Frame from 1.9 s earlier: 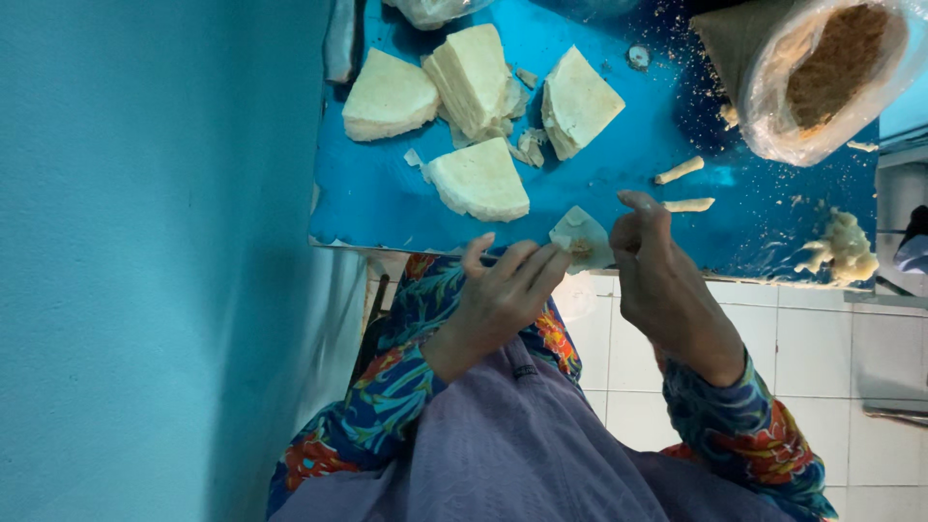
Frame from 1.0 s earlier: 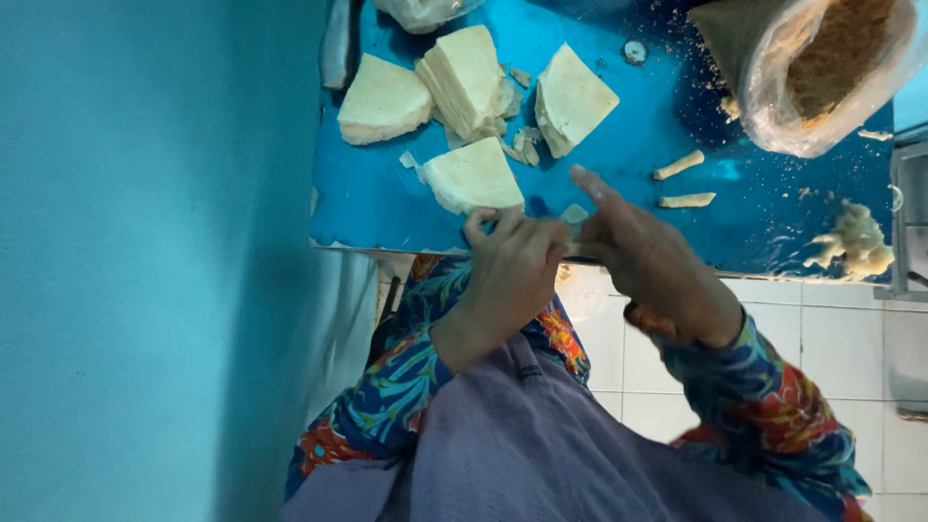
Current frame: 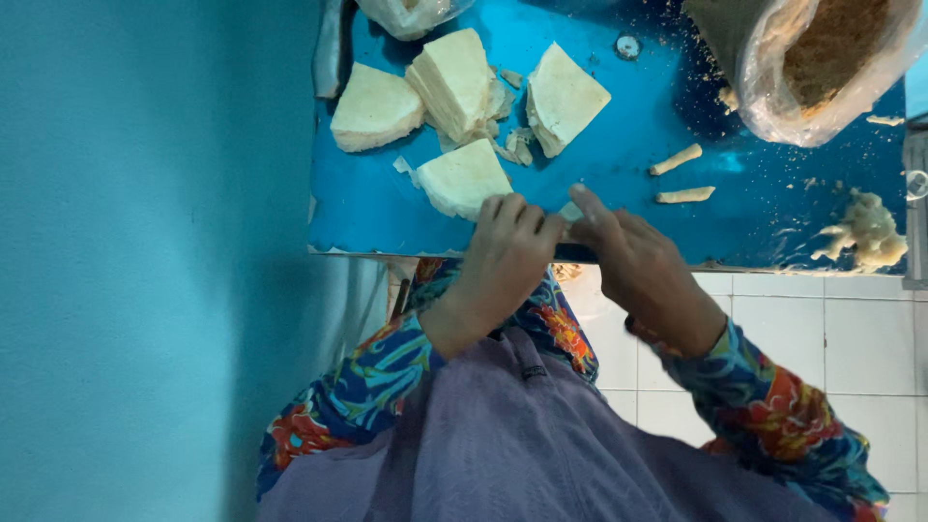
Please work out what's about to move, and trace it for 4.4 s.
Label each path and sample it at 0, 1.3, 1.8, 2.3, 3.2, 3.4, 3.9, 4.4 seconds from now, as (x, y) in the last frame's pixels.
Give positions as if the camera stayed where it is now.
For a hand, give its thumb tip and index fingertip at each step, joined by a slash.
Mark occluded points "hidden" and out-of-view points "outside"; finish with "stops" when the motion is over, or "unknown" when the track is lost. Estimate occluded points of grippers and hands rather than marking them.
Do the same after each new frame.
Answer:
thin pastry wrapper: (570, 220) (574, 228) (568, 212) (673, 167) hidden hidden hidden hidden
small rolled pastry: (676, 160) (676, 160) (676, 160) (666, 225) (652, 315) (621, 297) hidden hidden
small rolled pastry: (684, 196) (684, 196) (684, 196) (667, 252) (645, 327) (617, 306) hidden hidden
wedge-shaped stack of wrappers: (564, 97) (564, 97) (564, 97) (579, 97) (492, 79) (469, 108) (451, 136) (372, 174)
left hand: (549, 236)/(551, 228) (553, 263)/(552, 234) (550, 143)/(538, 99) (573, 122)/(535, 44) (487, 79)/(451, 21) (444, 99)/(439, 57) (423, 117)/(406, 72) (364, 151)/(316, 115)
right hand: (589, 242)/(578, 191) (612, 268)/(591, 230) (603, 224)/(586, 191) (686, 166)/(695, 112) (650, 334)/(636, 288) (609, 297)/(611, 275) (597, 235)/(599, 206) (536, 179)/(532, 146)

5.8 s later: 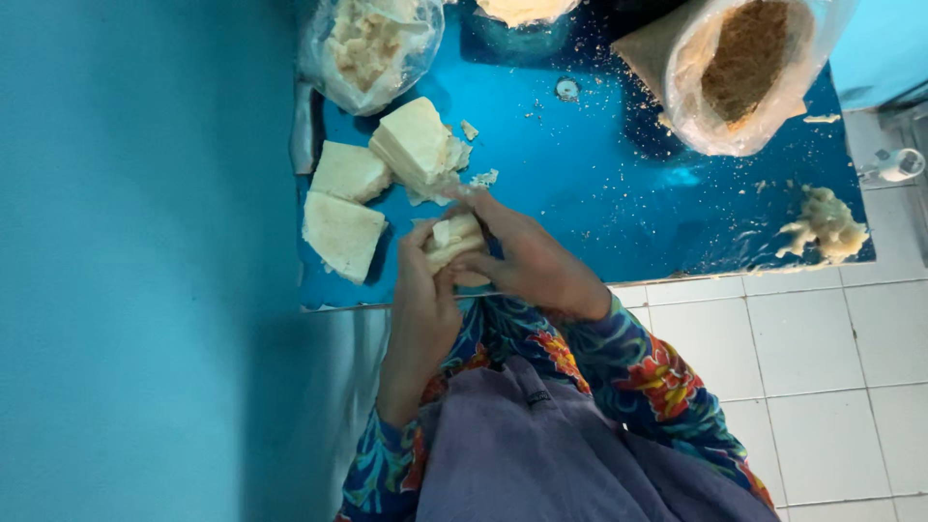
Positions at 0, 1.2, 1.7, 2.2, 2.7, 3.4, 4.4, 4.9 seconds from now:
wedge-shaped stack of wrappers: (455, 244) (472, 233) (432, 250) (419, 254) stops
thin pastry wrapper: hidden hidden (601, 179) (562, 245) stops
left hand: (453, 260)/(439, 222) (447, 232)/(455, 203) (428, 254)/(411, 218) (547, 295)/(545, 273) (541, 303)/(545, 277) (547, 298)/(549, 274) (535, 285)/(558, 269) (537, 265)/(527, 252)
right hand: (454, 266)/(446, 187) (501, 246)/(512, 189) (622, 208)/(645, 156) (802, 286)/(774, 244) (772, 270)/(726, 247) (588, 229)/(572, 201) (760, 79)/(762, 49) (735, 75)/(784, 5)

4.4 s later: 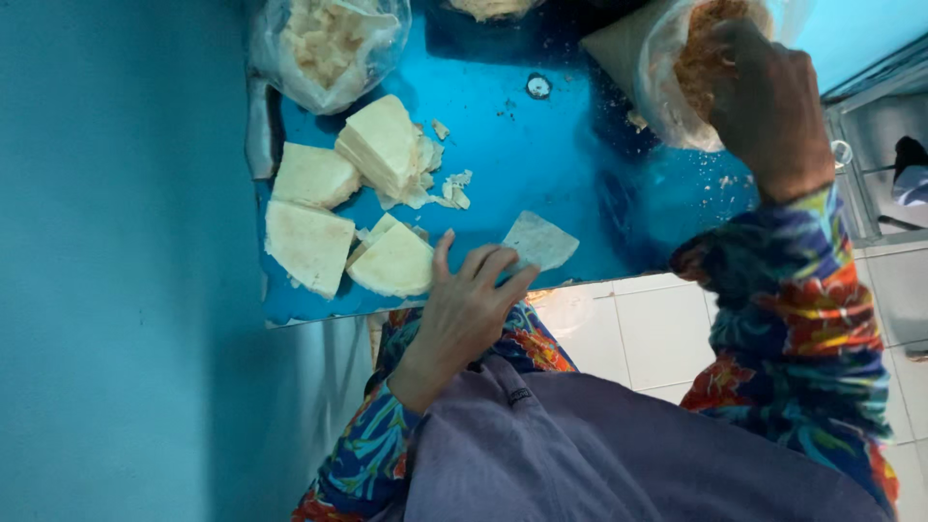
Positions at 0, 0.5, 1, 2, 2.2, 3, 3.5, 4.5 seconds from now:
left hand: (510, 283)/(532, 267) (512, 264)/(501, 251) (504, 264)/(508, 257) (514, 279)/(526, 254) (523, 267)/(529, 251) (528, 244)/(527, 238) (516, 246)/(517, 245) (517, 260)/(515, 249)
right hand: (718, 76)/(720, 48) (693, 72)/(738, 5) (527, 247)/(527, 208) (570, 245)/(559, 196) (562, 265)/(547, 212) (550, 242)/(534, 179) (554, 243)/(537, 192) (560, 247)/(537, 206)

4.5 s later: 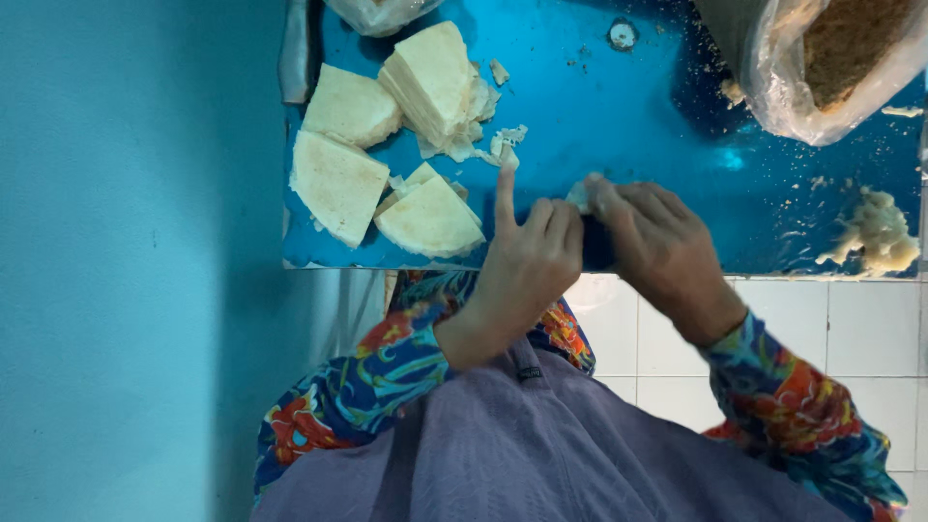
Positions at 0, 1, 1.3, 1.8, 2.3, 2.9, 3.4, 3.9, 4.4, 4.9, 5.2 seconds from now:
thin pastry wrapper: (580, 200) (673, 157) stops
thin pastry wrapper: hidden hidden hidden (627, 156) (581, 223) stops
left hand: (559, 234)/(559, 222) (432, 186)/(434, 152) (421, 234)/(420, 214) (473, 234)/(469, 216) (557, 274)/(565, 243) (560, 272)/(566, 245) (564, 235)/(561, 215) (545, 242)/(555, 228) (547, 243)/(552, 232) (543, 257)/(566, 229) (552, 263)/(567, 235)
right hand: (610, 227)/(596, 179) (615, 197)/(626, 138) (449, 227)/(448, 159) (664, 181)/(680, 154) (617, 237)/(571, 196) (639, 245)/(623, 225) (793, 22)/outside (699, 165)/(733, 85) (636, 246)/(624, 199) (625, 239)/(635, 183) (609, 252)/(610, 193)

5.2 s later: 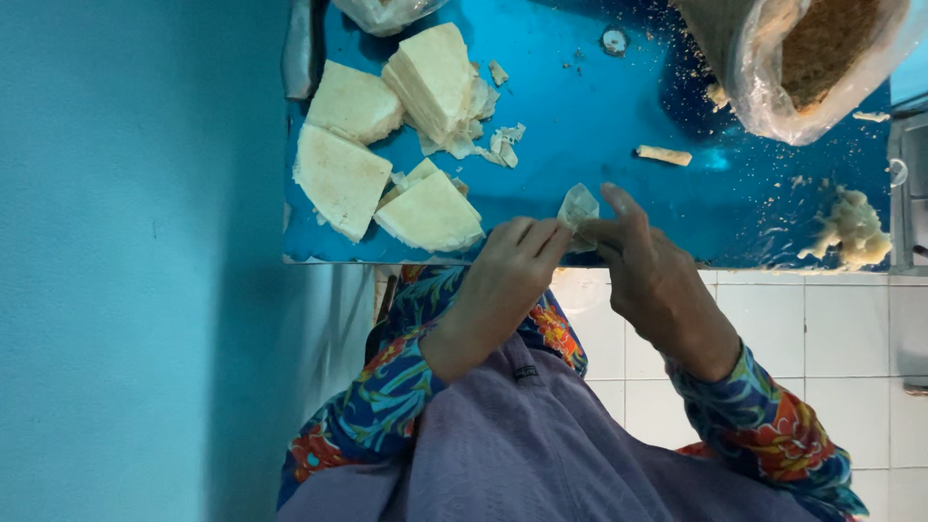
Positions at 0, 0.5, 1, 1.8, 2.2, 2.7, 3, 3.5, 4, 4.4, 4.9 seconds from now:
thin pastry wrapper: (579, 218) (576, 214) (577, 212) (577, 211) (577, 198) (577, 188) (577, 182) (644, 178) (661, 179) stops
thin pastry wrapper: hidden hidden hidden hidden hidden hidden hidden hidden hidden (511, 172) (559, 220)
left hand: (547, 261)/(562, 233) (559, 229)/(568, 211) (567, 222)/(566, 217) (562, 210)/(564, 202) (550, 220)/(552, 215) (562, 233)/(557, 186) (507, 182)/(490, 127) (429, 200)/(423, 167) (397, 220)/(393, 185) (441, 256)/(447, 226) (538, 272)/(542, 236)
right hand: (603, 249)/(605, 192) (591, 227)/(586, 157) (591, 218)/(591, 160) (600, 211)/(590, 151) (591, 214)/(586, 172) (604, 243)/(589, 191) (621, 200)/(616, 126) (667, 179)/(702, 127) (437, 236)/(433, 192) (548, 168)/(552, 126) (684, 252)/(676, 224)

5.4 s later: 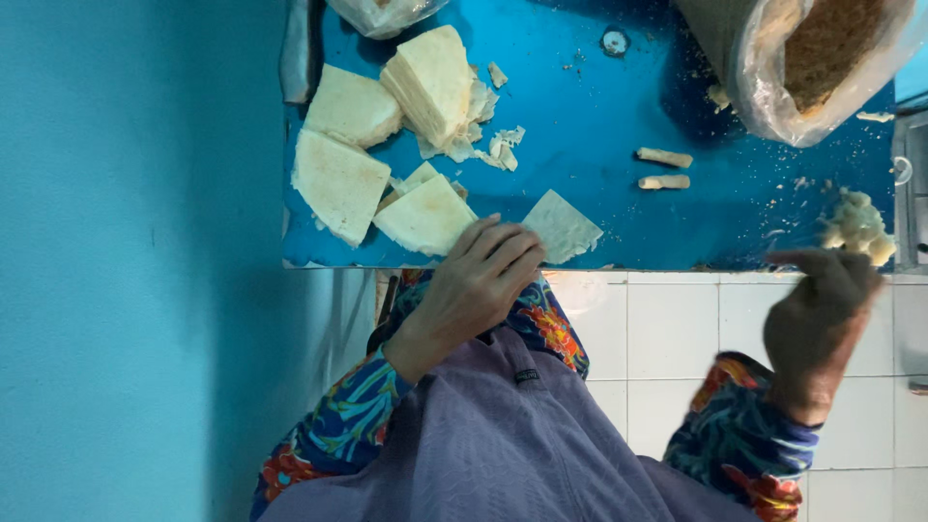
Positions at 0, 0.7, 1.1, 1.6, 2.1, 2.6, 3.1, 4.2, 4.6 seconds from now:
thin pastry wrapper: (560, 228) (554, 222) (561, 228) (561, 228) (546, 228) (561, 230) (561, 226) (550, 212) (555, 208)
left hand: (535, 275)/(541, 249) (535, 274)/(541, 250) (535, 276)/(540, 252) (529, 252)/(522, 229) (526, 248)/(516, 241) (536, 244)/(530, 240) (530, 270)/(550, 240) (541, 242)/(545, 227) (544, 238)/(543, 227)
right hand: (800, 289)/(766, 261) (602, 257)/(545, 217) (825, 73)/(835, 38) (810, 29)/outside (549, 234)/(551, 182) (601, 234)/(610, 179) (594, 240)/(594, 187) (561, 231)/(545, 149) (573, 231)/(562, 175)

